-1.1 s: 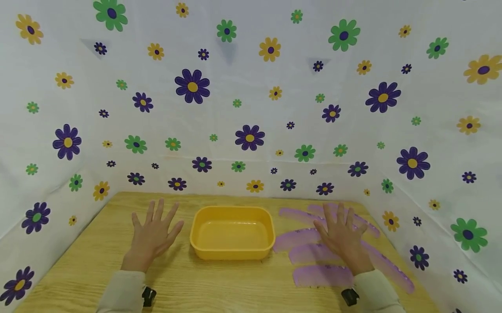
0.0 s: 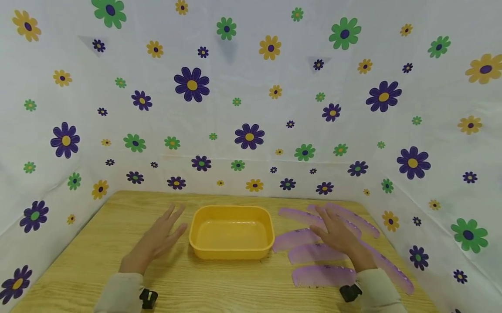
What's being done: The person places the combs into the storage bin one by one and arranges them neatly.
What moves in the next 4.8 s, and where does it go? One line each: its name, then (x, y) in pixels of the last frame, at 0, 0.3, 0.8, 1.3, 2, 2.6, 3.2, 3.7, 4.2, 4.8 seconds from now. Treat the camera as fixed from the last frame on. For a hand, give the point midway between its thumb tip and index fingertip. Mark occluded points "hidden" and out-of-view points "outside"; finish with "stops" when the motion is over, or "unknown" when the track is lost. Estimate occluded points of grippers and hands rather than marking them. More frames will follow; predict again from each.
translucent purple comb: (301, 237) (301, 237) (301, 237) (301, 237) (301, 237) (301, 237) (301, 237) (302, 235) (303, 234) (304, 224)
left hand: (189, 213) (193, 216) (196, 220) stops
right hand: (312, 215) (309, 217) (307, 224) (303, 227) (300, 230) (297, 231) (296, 231) (297, 231) (299, 225) (304, 215)

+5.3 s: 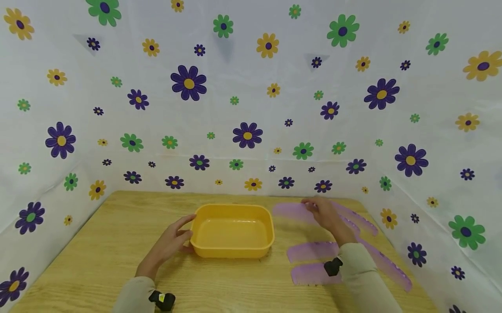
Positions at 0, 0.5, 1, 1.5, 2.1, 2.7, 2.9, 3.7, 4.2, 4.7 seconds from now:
translucent purple comb: (301, 211) (298, 206) (289, 209) (280, 211) (271, 211) (263, 213) (260, 214) (249, 216) (242, 218) (234, 220)
right hand: (303, 203) (300, 199) (289, 200) (282, 202) (273, 203) (265, 205) (263, 206) (251, 208) (245, 209) (240, 211)

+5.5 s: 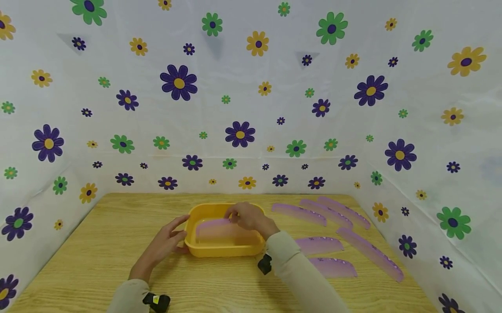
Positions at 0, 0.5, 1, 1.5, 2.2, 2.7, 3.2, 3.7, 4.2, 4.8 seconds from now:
translucent purple comb: (227, 227) (227, 233) (227, 236) (227, 237) stops
right hand: (232, 218) (231, 223) (232, 226) (231, 228) (231, 230) (231, 231) (231, 232) (230, 232) (231, 229) (242, 223)

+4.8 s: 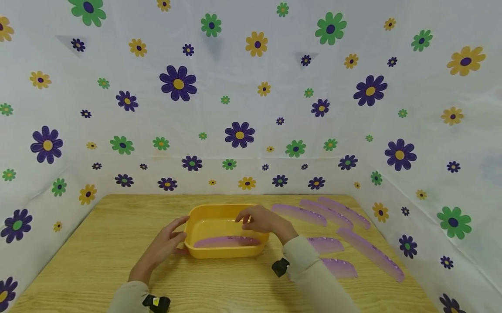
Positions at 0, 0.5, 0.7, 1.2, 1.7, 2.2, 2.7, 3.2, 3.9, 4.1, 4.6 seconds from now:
right hand: (242, 223) (251, 221) (254, 220) (265, 219) (276, 223) (287, 225) (297, 228) (303, 233) (311, 237) stops

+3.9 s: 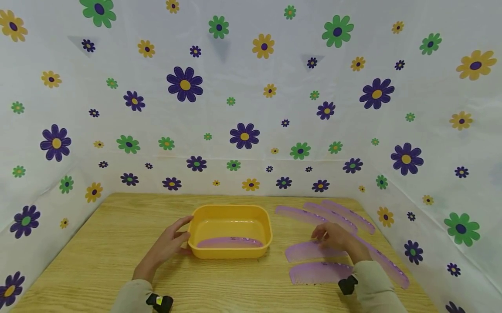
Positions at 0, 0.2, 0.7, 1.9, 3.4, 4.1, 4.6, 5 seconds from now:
translucent purple comb: (315, 250) (315, 250) (315, 251) (315, 244) (292, 220) (281, 219) (275, 219) (269, 219)
right hand: (315, 240) (315, 240) (315, 243) (316, 231) (293, 209) (282, 209) (276, 208) (271, 208)

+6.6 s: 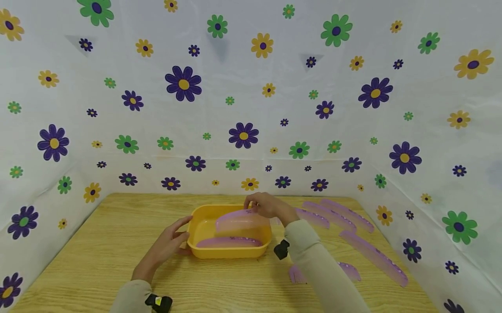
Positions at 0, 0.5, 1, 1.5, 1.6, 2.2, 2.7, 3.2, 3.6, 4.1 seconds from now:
translucent purple comb: (248, 219) (242, 219) (238, 220) (234, 221) (233, 221) (231, 223) (229, 226) stops
right hand: (252, 208) (245, 207) (241, 208) (236, 209) (236, 209) (234, 211) (233, 215) (236, 216) (234, 217) (240, 213)

